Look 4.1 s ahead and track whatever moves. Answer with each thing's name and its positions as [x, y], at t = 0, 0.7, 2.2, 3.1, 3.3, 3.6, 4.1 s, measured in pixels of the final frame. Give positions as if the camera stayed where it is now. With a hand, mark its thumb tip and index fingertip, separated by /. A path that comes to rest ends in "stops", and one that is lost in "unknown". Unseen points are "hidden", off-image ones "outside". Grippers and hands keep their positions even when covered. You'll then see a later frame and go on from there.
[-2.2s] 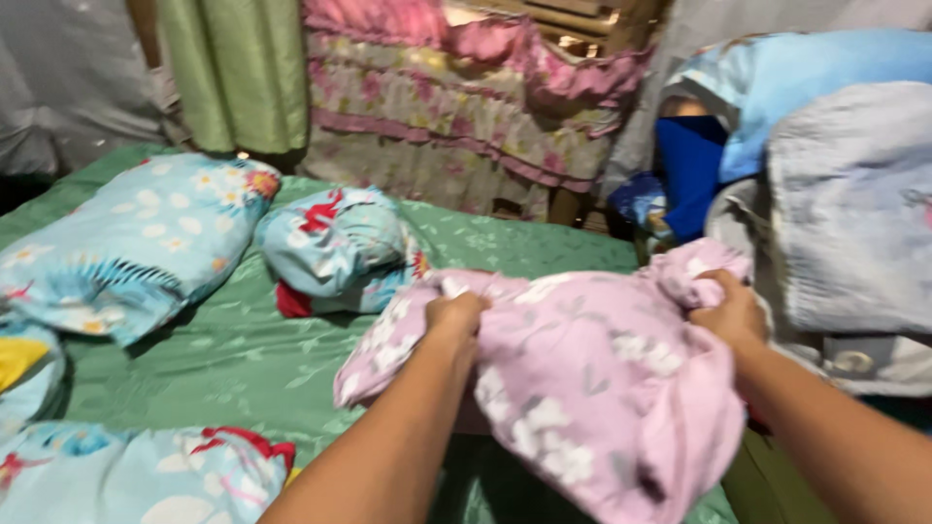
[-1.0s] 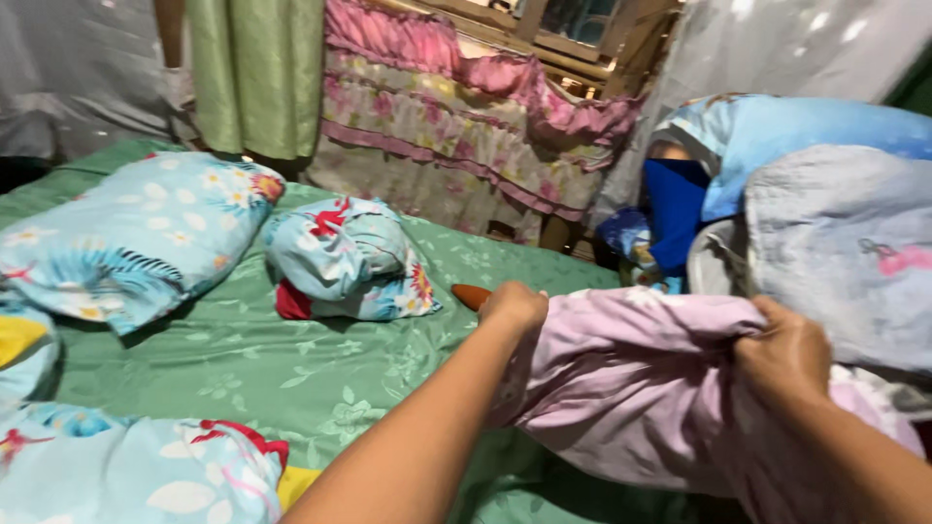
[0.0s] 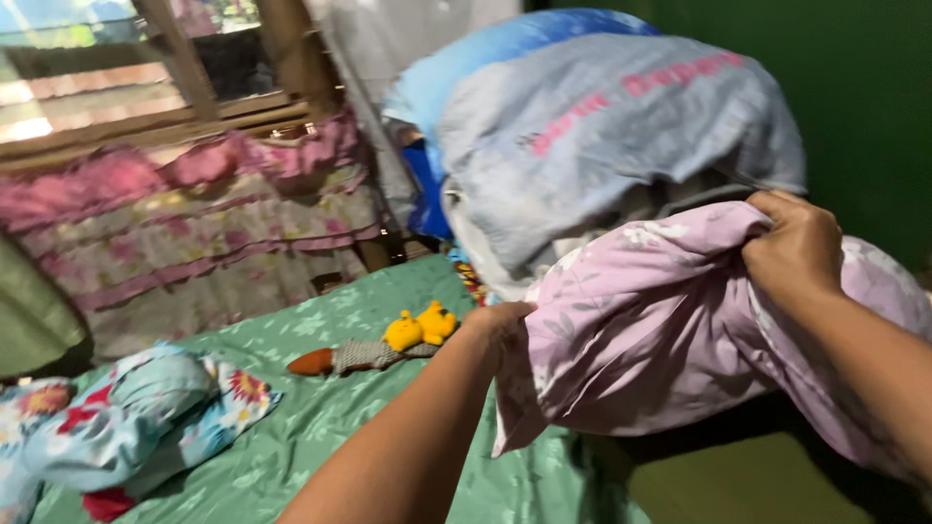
pink floral pillow: [699, 327] [770, 377] [782, 369] [735, 354] [717, 334] stops
left hand: [535, 302]/[545, 320] [628, 287]/[580, 306] [667, 352]/[632, 373] [618, 372]/[557, 351] [609, 343]/[557, 307] [554, 338]/[498, 309] [400, 381]/[341, 360]
right hand: [755, 236]/[742, 212] [846, 318]/[810, 317] [776, 335]/[781, 300] [696, 338]/[698, 303] [682, 314]/[694, 277] [643, 286]/[659, 238] [525, 302]/[545, 253]

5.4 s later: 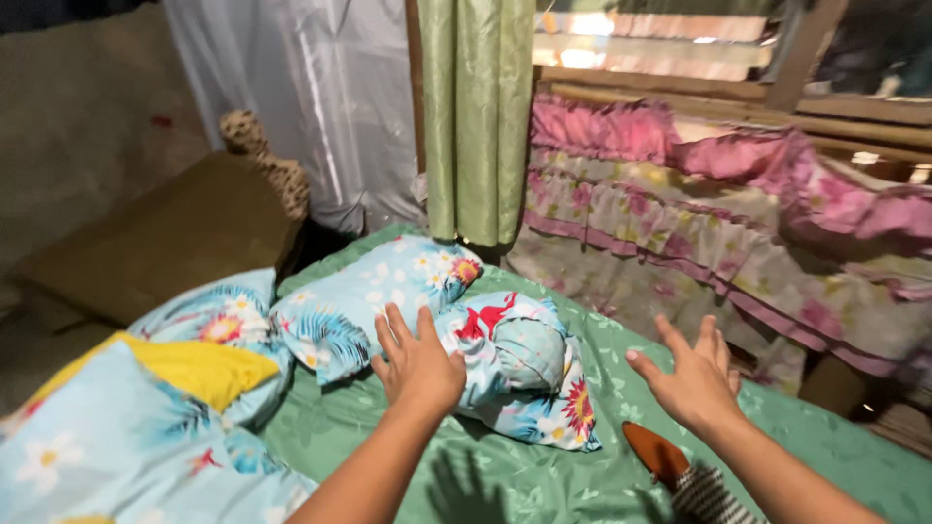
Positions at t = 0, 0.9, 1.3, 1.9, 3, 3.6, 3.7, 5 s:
light blue flamingo-print pillow: [517, 367] [517, 367] [524, 354] [526, 318] [482, 349] [495, 347] [505, 361] [505, 360]
left hand: [461, 359]/[420, 309] [484, 376]/[445, 329] [510, 386]/[497, 372] [493, 225]/[493, 208] [441, 226]/[437, 200] [488, 281]/[464, 282] [501, 278]/[494, 294] [485, 316]/[505, 324]
right hand: [632, 361]/[664, 320] [666, 381]/[698, 344] [711, 388]/[750, 353] [602, 324]/[640, 286] [461, 306]/[462, 307] [535, 253]/[527, 286] [548, 261]/[540, 278] [548, 294]/[534, 298]

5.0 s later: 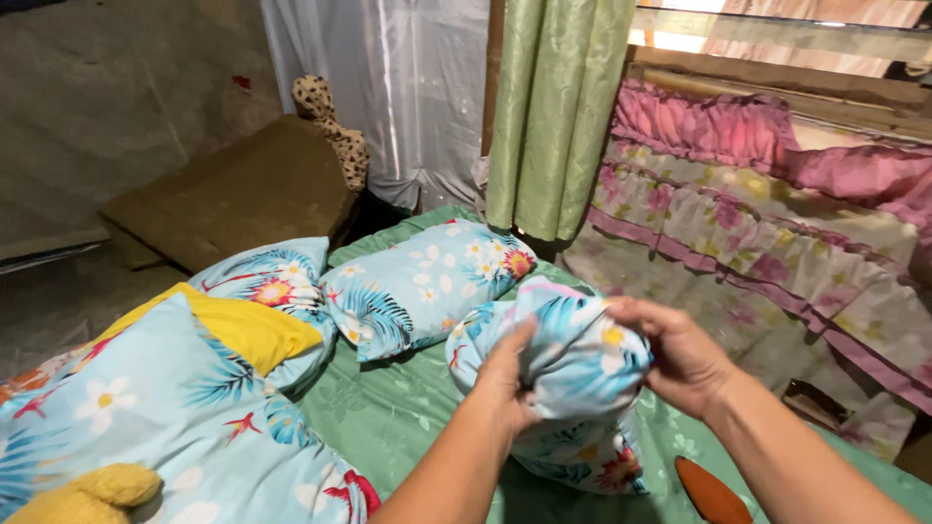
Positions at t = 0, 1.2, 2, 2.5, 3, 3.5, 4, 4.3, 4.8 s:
light blue flamingo-print pillow: [561, 381] [619, 421] [623, 417] [593, 426] [577, 416] [583, 409] [582, 421] [592, 416] [598, 442]
left hand: [541, 329]/[559, 338] [549, 401]/[517, 393] [551, 304]/[552, 299] [601, 344]/[579, 353] [545, 308]/[557, 312] [567, 325]/[544, 314] [586, 305]/[580, 313] [549, 391]/[535, 329] [552, 385]/[536, 379]
right hand: [618, 314]/[600, 315] [770, 404]/[740, 386] [646, 345]/[649, 351] [615, 306]/[605, 300] [608, 312]/[612, 321] [625, 308]/[618, 310] [589, 357]/[591, 318] [651, 344]/[642, 326] [708, 389]/[733, 326]

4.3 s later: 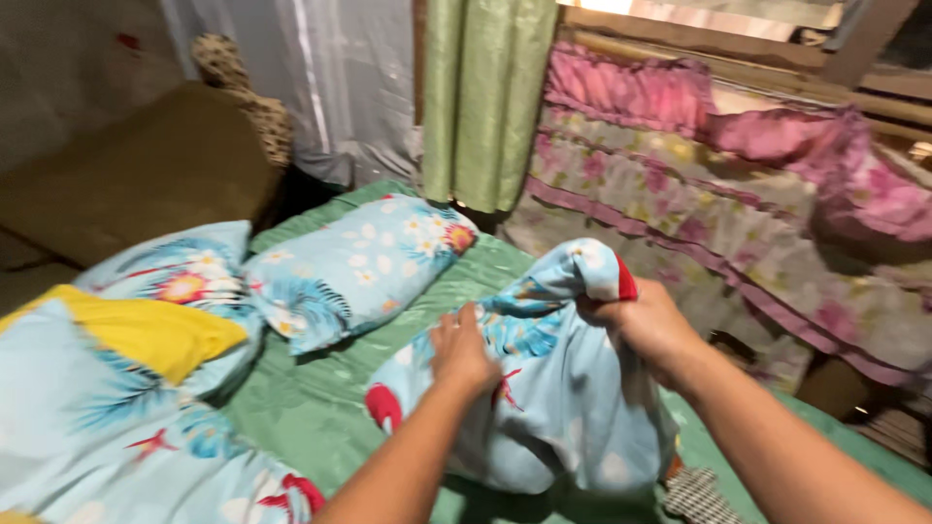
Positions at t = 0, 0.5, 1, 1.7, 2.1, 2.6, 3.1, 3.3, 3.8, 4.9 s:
light blue flamingo-print pillow: [539, 386] [546, 408] [472, 370] [192, 230] [126, 316] [180, 323] [175, 325] [89, 311] [52, 394] [61, 387]
left hand: [496, 365]/[479, 305] [499, 358]/[483, 354] [411, 251]/[391, 257] [58, 200]/[4, 185] [8, 294]/outside [133, 366]/[125, 391] [124, 299]/[87, 293] outside [64, 388]/outside [116, 383]/[111, 389]
right hand: [591, 311]/[583, 295] [643, 348]/[664, 286] [463, 285]/[455, 264] [281, 217]/[265, 180] [183, 321]/[203, 272] [168, 343]/[213, 279] [213, 297]/[210, 295] [222, 292]/[256, 263] [203, 365]/[227, 340] [192, 377]/[200, 332]

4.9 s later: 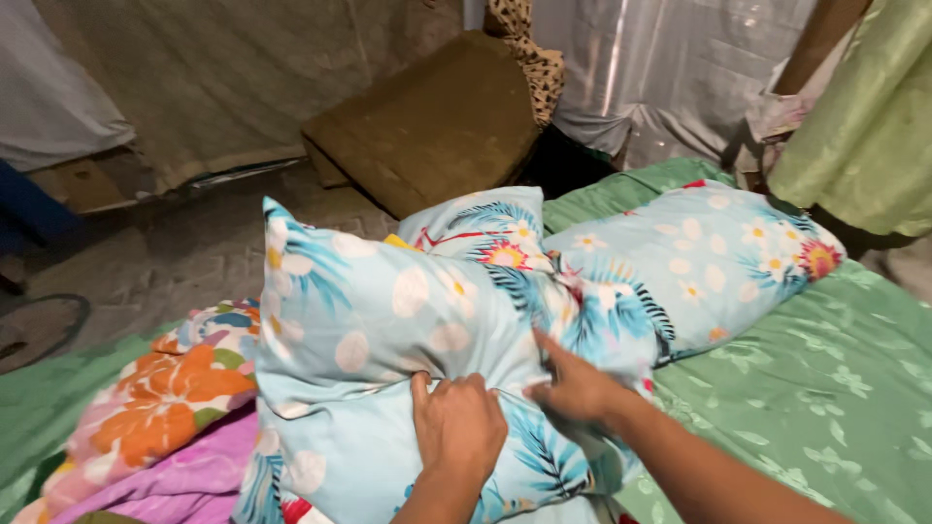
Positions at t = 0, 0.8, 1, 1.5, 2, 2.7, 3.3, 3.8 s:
light blue flamingo-print pillow: [430, 364] [539, 344] [711, 322] [871, 373] [925, 422] outside outside [921, 430]
left hand: [488, 387]/[479, 388] [628, 213]/[625, 218] [747, 162]/[767, 166] [710, 291]/[737, 300] [742, 292]/[728, 269] [770, 275]/[755, 263] [783, 255]/[770, 231] [788, 240]/[809, 240]
right hand: [530, 388]/[533, 334] [694, 393]/[699, 411] [850, 356]/[783, 380] outside outside outside outside outside

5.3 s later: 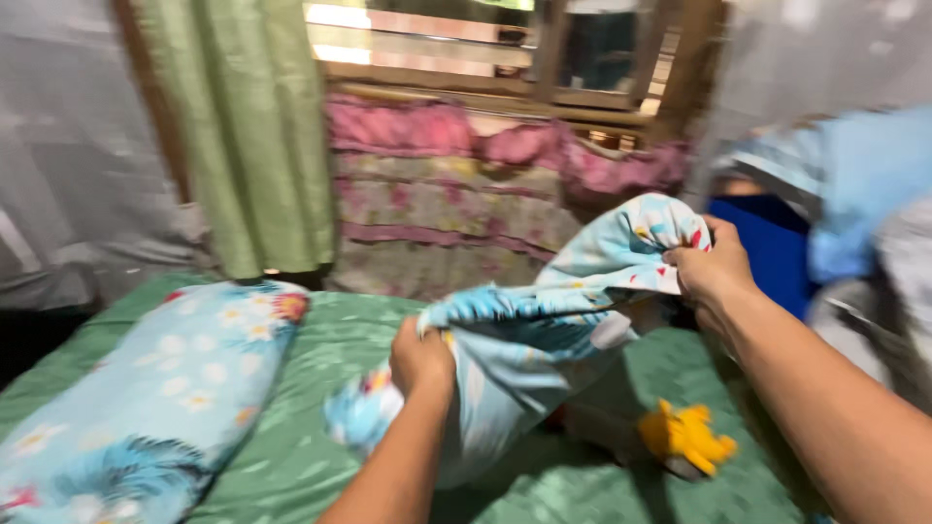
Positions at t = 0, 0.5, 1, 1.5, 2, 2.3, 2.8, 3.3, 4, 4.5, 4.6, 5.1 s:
light blue flamingo-print pillow: [510, 357] [881, 460] outside outside outside outside outside outside outside outside outside outside
left hand: [434, 324]/[429, 324] [863, 256]/[864, 253] outside outside outside outside outside outside outside outside outside outside
right hand: [665, 255]/[696, 220] outside outside outside outside outside outside outside outside outside outside outside

